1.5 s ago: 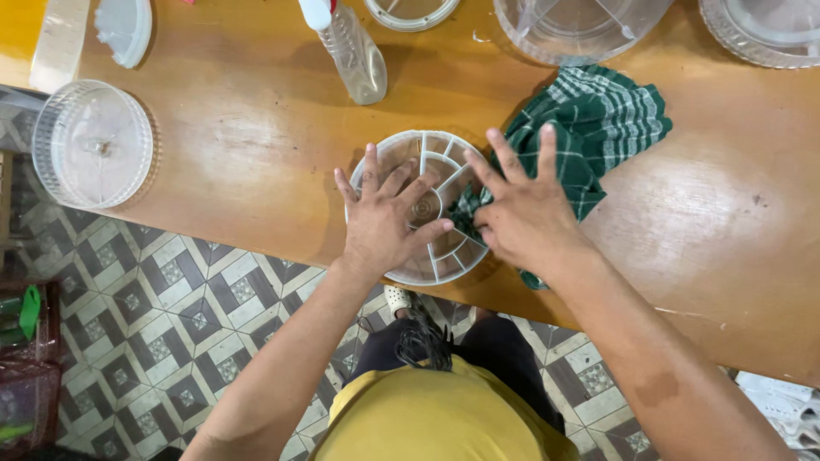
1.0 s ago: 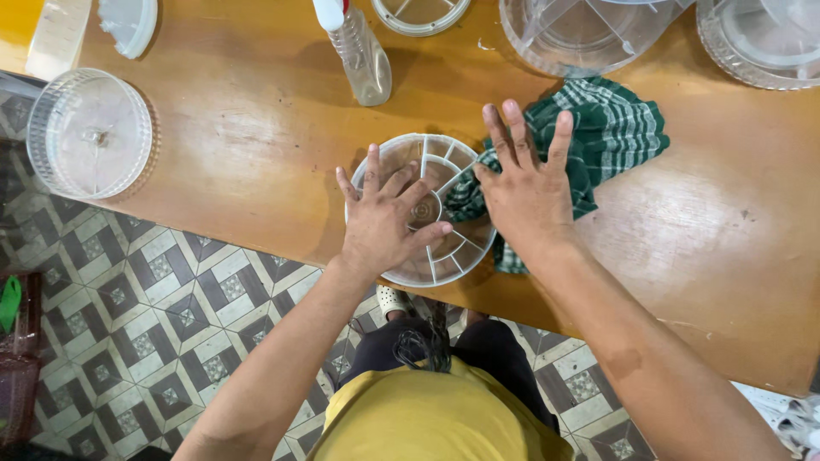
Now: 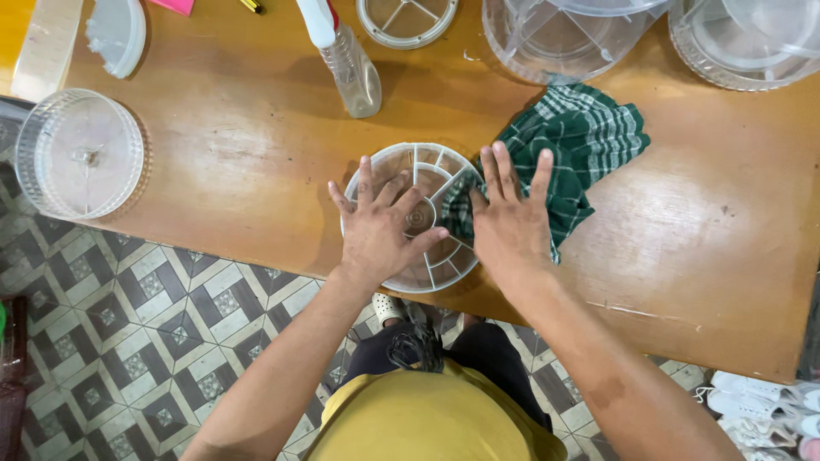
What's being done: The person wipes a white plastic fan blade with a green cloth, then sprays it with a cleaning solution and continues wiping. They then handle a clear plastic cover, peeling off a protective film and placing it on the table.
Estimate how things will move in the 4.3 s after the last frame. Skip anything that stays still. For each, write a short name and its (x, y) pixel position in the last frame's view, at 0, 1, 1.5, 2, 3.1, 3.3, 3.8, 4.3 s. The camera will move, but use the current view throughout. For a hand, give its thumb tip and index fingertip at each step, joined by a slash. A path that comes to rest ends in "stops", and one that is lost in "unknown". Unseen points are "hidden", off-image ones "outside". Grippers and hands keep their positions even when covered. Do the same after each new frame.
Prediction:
green checked cloth: (559, 160) (558, 161) (558, 156) (560, 153) (556, 146) (551, 140) (566, 147) (567, 142)
left hand: (448, 234)/(425, 189) (447, 236)/(425, 192) (445, 235)/(425, 190) (449, 236)/(426, 190) (437, 234)/(424, 188) (437, 235)/(423, 187) (440, 233)/(431, 183) (441, 231)/(431, 172)
right hand: (486, 214)/(483, 186) (470, 241)/(463, 234) (494, 259)/(477, 242) (484, 223)/(495, 220) (463, 210)/(467, 195) (450, 215)/(442, 207) (450, 217)/(458, 216) (450, 215)/(462, 217)

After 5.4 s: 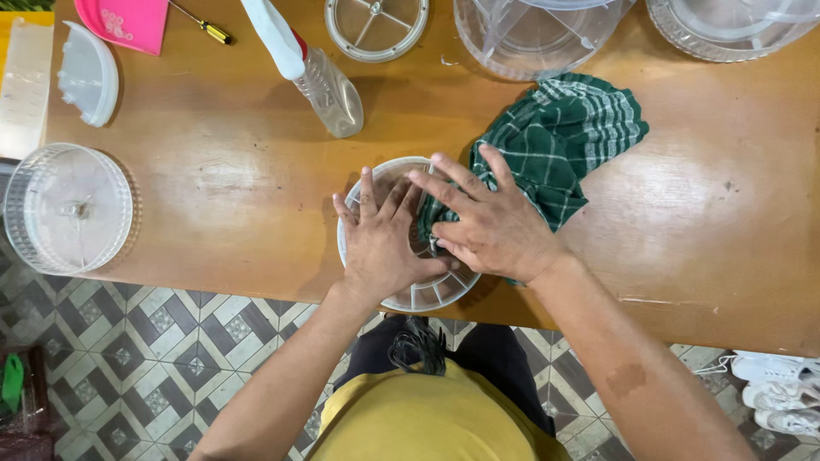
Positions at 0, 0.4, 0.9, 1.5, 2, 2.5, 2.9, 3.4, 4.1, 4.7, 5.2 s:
left hand: (442, 270)/(414, 181) (448, 269)/(417, 180) (448, 267)/(416, 175) (449, 259)/(412, 172) (447, 258)/(435, 197) (442, 256)/(437, 209) (437, 249)/(432, 209) (437, 250)/(428, 214) (440, 250)/(435, 213) (438, 258)/(426, 223) (448, 258)/(433, 223)
right hand: (447, 243)/(452, 234) (458, 223)/(433, 161) (474, 212)/(475, 115) (478, 192)/(485, 157) (468, 235)/(475, 225) (471, 239)/(472, 218) (476, 226)/(473, 211) (479, 259)/(474, 240) (475, 267)/(471, 240) (492, 261)/(480, 250) (497, 273)/(478, 252)

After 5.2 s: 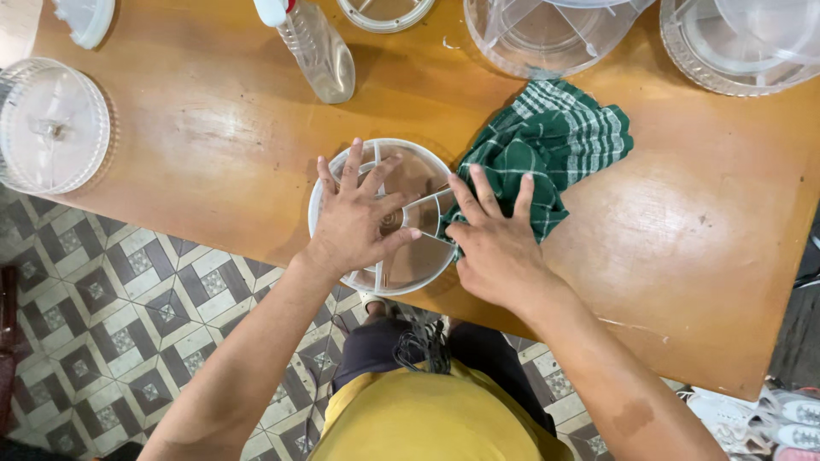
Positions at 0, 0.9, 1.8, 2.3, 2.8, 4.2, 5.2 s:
green checked cloth: (536, 156) (526, 154) stops
left hand: (416, 238)/(409, 202) (409, 229)/(397, 197) (381, 239)/(399, 203) (394, 232)/(402, 196) stops
right hand: (461, 261)/(447, 238) (448, 254)/(450, 233) (418, 238)/(423, 226) (418, 236)/(410, 213) (431, 227)/(434, 200) (432, 241)/(423, 221) (433, 234)/(438, 208)

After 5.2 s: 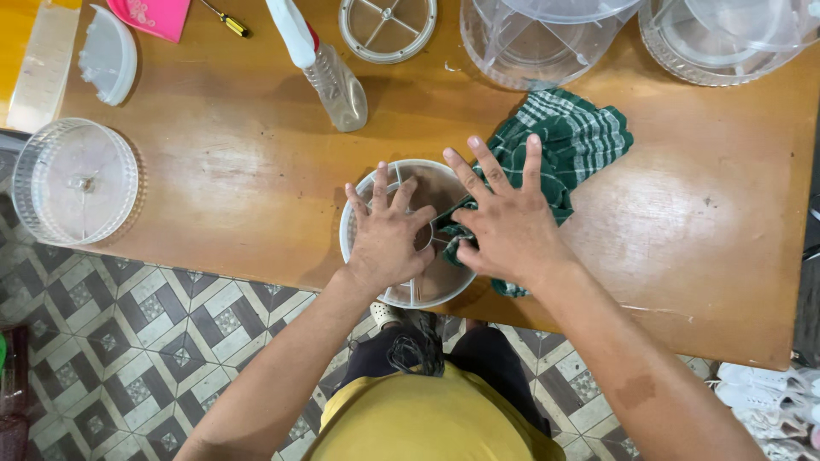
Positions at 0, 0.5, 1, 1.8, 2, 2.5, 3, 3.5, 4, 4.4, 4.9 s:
left hand: (425, 251)/(432, 218) (426, 250)/(431, 221) (429, 249)/(427, 223) (432, 252)/(430, 225) (427, 256)/(428, 224) (460, 255)/(412, 177) (456, 263)/(416, 182) (456, 272)/(416, 190) (430, 276)/(400, 220) (420, 262)/(404, 220) (425, 263)/(407, 218)
right hand: (466, 248)/(466, 223) (454, 252)/(462, 222) (534, 178)/(531, 164) (489, 244)/(487, 222) (492, 245)/(495, 240) (483, 202)/(479, 177) (459, 218)/(458, 211) (464, 245)/(464, 234) (431, 250)/(438, 242) (427, 247)/(435, 240) (432, 265)/(436, 261)

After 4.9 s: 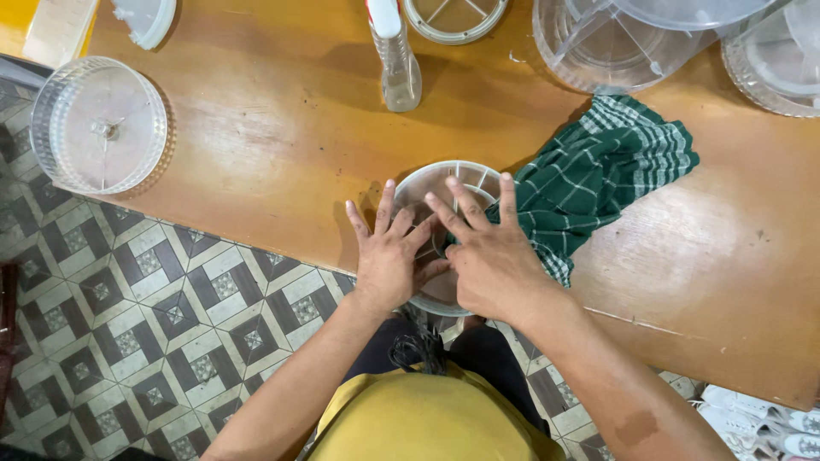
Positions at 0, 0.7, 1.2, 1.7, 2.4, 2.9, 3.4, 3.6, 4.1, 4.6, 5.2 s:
round clear plastic divided tray: (455, 238) (456, 239) (452, 240) (449, 240) (451, 238) (453, 239) (451, 243) (455, 245) (458, 256) (462, 242) (459, 240)
green checked cloth: (589, 179) (596, 182) (587, 191) (586, 181) (587, 187) (595, 192) (592, 188) (593, 185) (599, 196) (607, 177) (596, 180)
left hand: (450, 264)/(439, 215) (448, 268)/(438, 216) (440, 259)/(441, 215) (443, 270)/(437, 218) (433, 266)/(438, 215) (424, 263)/(440, 215) (438, 272)/(437, 220) (444, 277)/(438, 224) (453, 284)/(445, 226) (456, 276)/(444, 223) (437, 254)/(444, 210)
right hand: (460, 269)/(464, 265) (463, 250)/(471, 226) (465, 265)/(477, 257) (477, 248)/(469, 237) (445, 253)/(455, 243) (444, 270)/(457, 261) (461, 276)/(464, 268) (470, 256)/(472, 241) (470, 251)/(471, 239) (478, 271)/(470, 261) (469, 275)/(465, 265)

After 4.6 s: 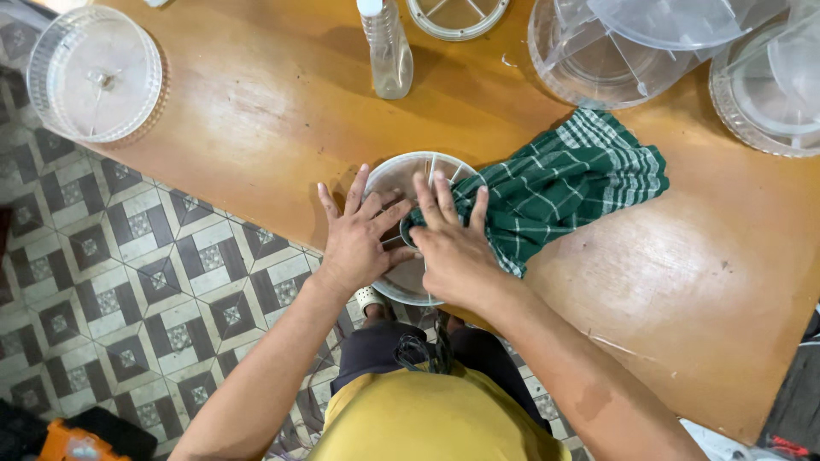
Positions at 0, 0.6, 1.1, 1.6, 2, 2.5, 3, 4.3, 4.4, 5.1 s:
green checked cloth: (564, 186) (553, 186) (554, 189) (549, 185) (545, 183) (552, 177) (549, 185) stops
left hand: (411, 259)/(408, 206) (398, 236)/(411, 194) (397, 251)/(405, 205) (401, 251)/(405, 200) (399, 245)/(404, 199) (399, 253)/(408, 204) (416, 264)/(398, 190) (409, 264)/(402, 187) stops
right hand: (429, 255)/(425, 246) (421, 258)/(420, 249) (422, 242)/(428, 225) (423, 225)/(421, 210) (417, 249)/(419, 244) (432, 241)/(429, 231) (448, 237)/(433, 223) (426, 237)/(423, 222) (426, 236)/(434, 220) (428, 238)/(436, 220)

